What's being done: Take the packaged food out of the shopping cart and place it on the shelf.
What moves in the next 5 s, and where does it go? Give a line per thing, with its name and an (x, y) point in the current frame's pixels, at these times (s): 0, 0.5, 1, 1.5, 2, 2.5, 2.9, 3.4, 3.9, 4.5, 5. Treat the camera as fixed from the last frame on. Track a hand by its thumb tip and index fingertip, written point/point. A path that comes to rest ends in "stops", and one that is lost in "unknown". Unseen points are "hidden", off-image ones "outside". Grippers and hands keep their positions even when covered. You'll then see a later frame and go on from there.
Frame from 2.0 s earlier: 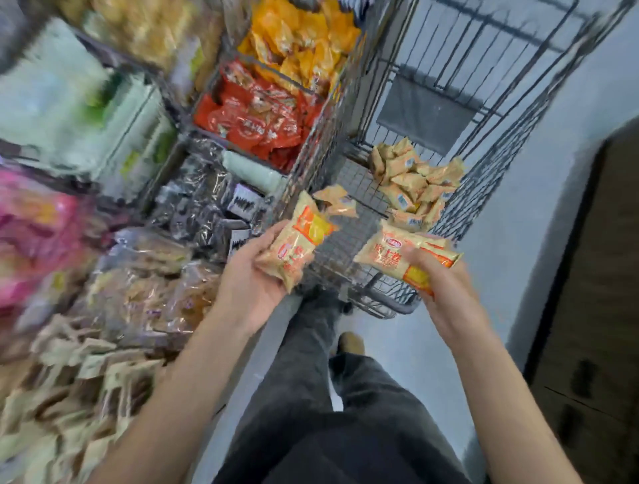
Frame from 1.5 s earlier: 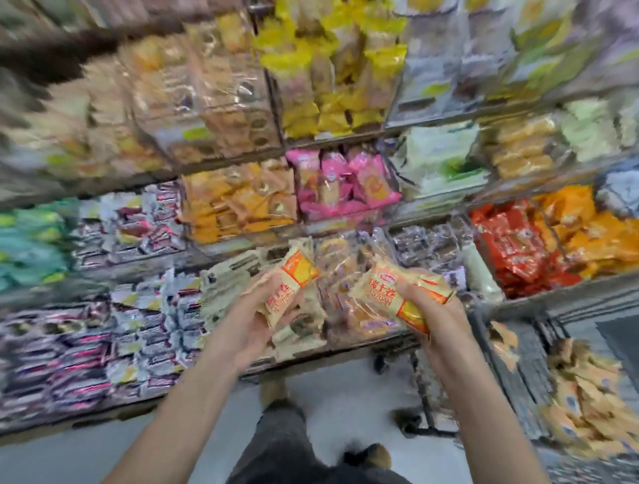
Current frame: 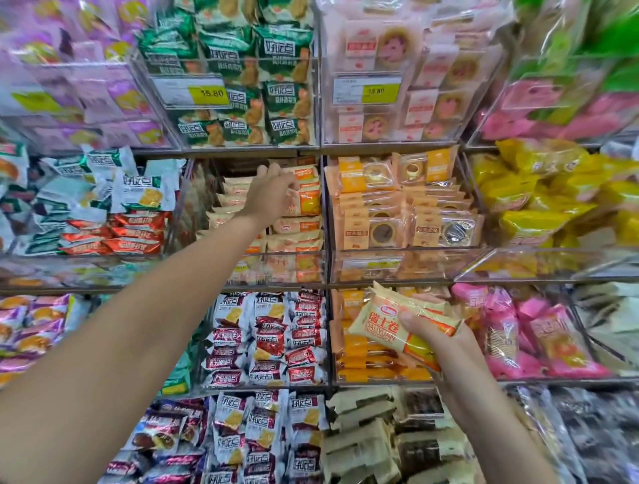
pair of beige and orange Swiss roll packets: (403, 327) (395, 316) (364, 297) (292, 215) (297, 219) (297, 227) (296, 228) (324, 257) hidden hidden hidden
left hand: (290, 193)/(295, 189) (382, 319)/(382, 270) (359, 315)/(340, 287) (292, 225)/(275, 209) (298, 225)/(287, 211) (305, 237)/(298, 219) (309, 222)/(309, 210) (474, 437)/(490, 448) outside outside outside
right hand: (400, 322)/(402, 299) (385, 316)/(396, 286) (371, 267)/(362, 261) (376, 269)/(388, 236) (373, 271)/(385, 234) (373, 271)/(385, 231) (377, 271)/(388, 231) (495, 467)/(484, 448) outside outside outside

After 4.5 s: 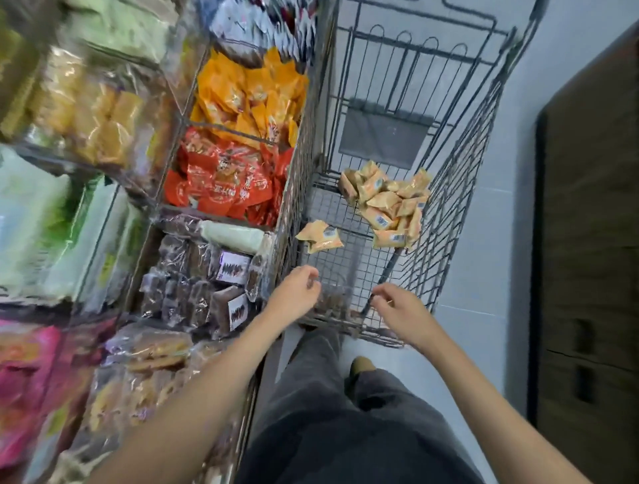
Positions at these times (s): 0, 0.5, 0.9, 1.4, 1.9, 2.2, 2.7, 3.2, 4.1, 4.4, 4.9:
beige and orange Swiss roll packet: (313, 232) (313, 232) (326, 227) (367, 246) (376, 259) (378, 261) (392, 267) (395, 268) (388, 281) (387, 285) (392, 272)
beige and orange Swiss roll packet: (327, 239) (327, 239) (327, 239) (327, 239) (338, 241) (338, 235) (364, 250) (364, 256) (388, 275) (387, 279) (391, 266)
beige and orange Swiss roll packet: (390, 239) (390, 239) (390, 239) (390, 239) (390, 239) (390, 239) (390, 239) (390, 239) (390, 237) (391, 238) (373, 224)
left hand: (318, 280)/(318, 273) (320, 241)/(315, 221) (327, 230)/(324, 226) (357, 224)/(364, 234) (338, 250)/(330, 233) (339, 241)/(331, 237) (364, 243)/(366, 247) (365, 250)/(368, 245) (379, 237)/(371, 231) (389, 240)/(380, 234) (372, 231)/(373, 220)
right hand: (374, 295)/(365, 292) (365, 268)/(362, 275) (366, 255)/(360, 254) (372, 228)/(372, 230) (381, 245)/(383, 245) (386, 247)/(386, 247) (399, 256)/(399, 256) (400, 256)/(398, 250) (381, 265)/(389, 270) (380, 270)/(387, 273) (384, 256)/(391, 260)

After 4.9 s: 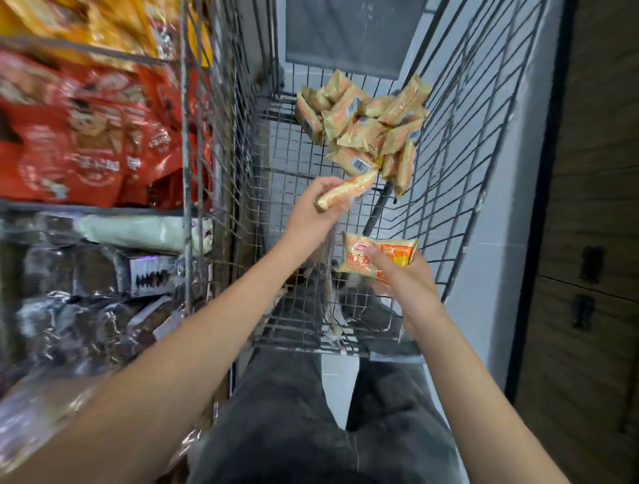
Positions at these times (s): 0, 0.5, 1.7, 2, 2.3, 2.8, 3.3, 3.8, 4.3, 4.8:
beige and orange Swiss roll packet: (378, 258) outside hidden hidden hidden hidden hidden hidden outside outside
beige and orange Swiss roll packet: (377, 253) (555, 393) hidden hidden hidden hidden hidden outside outside outside
beige and orange Swiss roll packet: (346, 191) outside hidden hidden outside hidden hidden hidden hidden hidden
left hand: (346, 203)/(346, 185) outside/(447, 479) unknown
right hand: (366, 244)/(376, 245) (465, 341)/(451, 312) unknown

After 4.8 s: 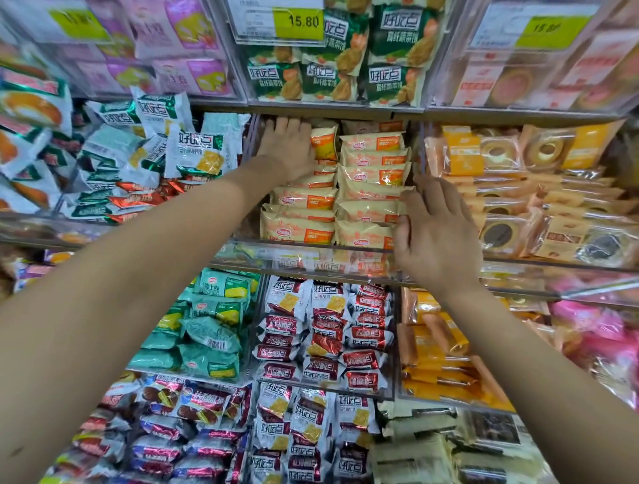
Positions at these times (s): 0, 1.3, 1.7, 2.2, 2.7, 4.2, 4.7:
beige and orange Swiss roll packet: (318, 143) (348, 197) hidden hidden hidden hidden hidden
beige and orange Swiss roll packet: (318, 147) (346, 204) hidden hidden hidden hidden hidden
left hand: (311, 147)/(299, 128) (425, 391)/(446, 387) outside outside outside outside outside
right hand: (405, 212)/(412, 200) (538, 377)/(517, 357) outside outside outside outside outside

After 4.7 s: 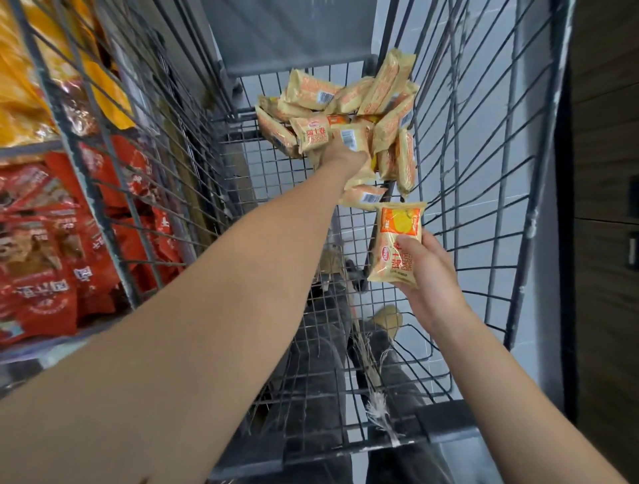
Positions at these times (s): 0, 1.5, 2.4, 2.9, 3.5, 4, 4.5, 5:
beige and orange Swiss roll packet: (396, 242) (497, 452) (445, 352) (406, 325) (412, 343) (514, 453) outside outside
beige and orange Swiss roll packet: (351, 145) (434, 379) (428, 323) (398, 314) (402, 324) (495, 410) outside outside
beige and orange Swiss roll packet: (361, 197) (361, 197) (361, 197) (363, 195) (341, 229) outside outside outside
left hand: (365, 151)/(350, 149) (416, 423)/(434, 371) (310, 236)/(326, 226) (348, 204)/(361, 173) (355, 221)/(319, 188) outside outside outside
right hand: (397, 239)/(391, 225) (500, 384)/(518, 398) (429, 324)/(432, 306) (394, 305)/(404, 304) (399, 313)/(410, 308) (528, 403)/(519, 400) outside outside

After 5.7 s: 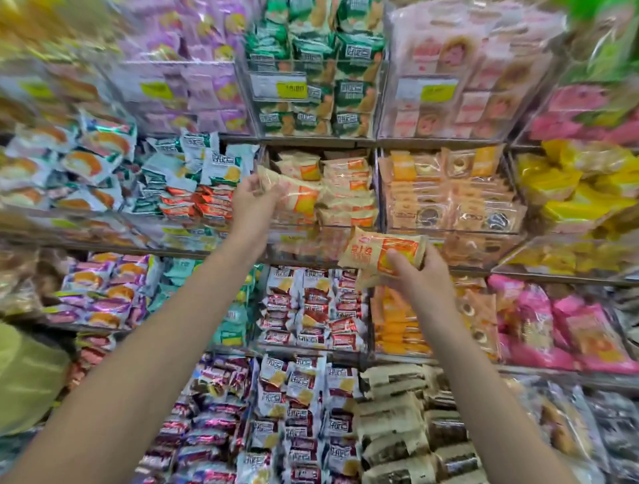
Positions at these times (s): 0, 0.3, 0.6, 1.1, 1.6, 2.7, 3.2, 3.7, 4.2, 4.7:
beige and orange Swiss roll packet: (382, 259) (377, 239) (384, 229) (380, 224) (364, 202) (303, 177) (300, 185) (301, 185) (308, 181) hidden
beige and orange Swiss roll packet: (382, 252) (377, 234) (384, 224) (380, 219) (363, 209) (302, 182) (300, 190) (301, 190) (307, 186) hidden
beige and orange Swiss roll packet: (291, 194) (293, 168) (298, 174) (302, 179) (302, 168) (302, 168) (302, 168) (302, 168) (302, 168) hidden
left hand: (286, 185)/(276, 182) (282, 165)/(273, 162) (288, 168)/(285, 170) (290, 166)/(276, 160) (370, 209)/(348, 210) (300, 184)/(297, 171) (307, 196)/(308, 173) (311, 192)/(317, 165) (405, 225)/(404, 230) outside
right hand: (387, 247)/(392, 237) (384, 235)/(386, 229) (391, 229)/(394, 220) (387, 223)/(389, 216) (368, 218)/(378, 181) (393, 208)/(395, 198) (391, 208)/(396, 199) (391, 208)/(397, 200) (462, 256)/(454, 248) outside

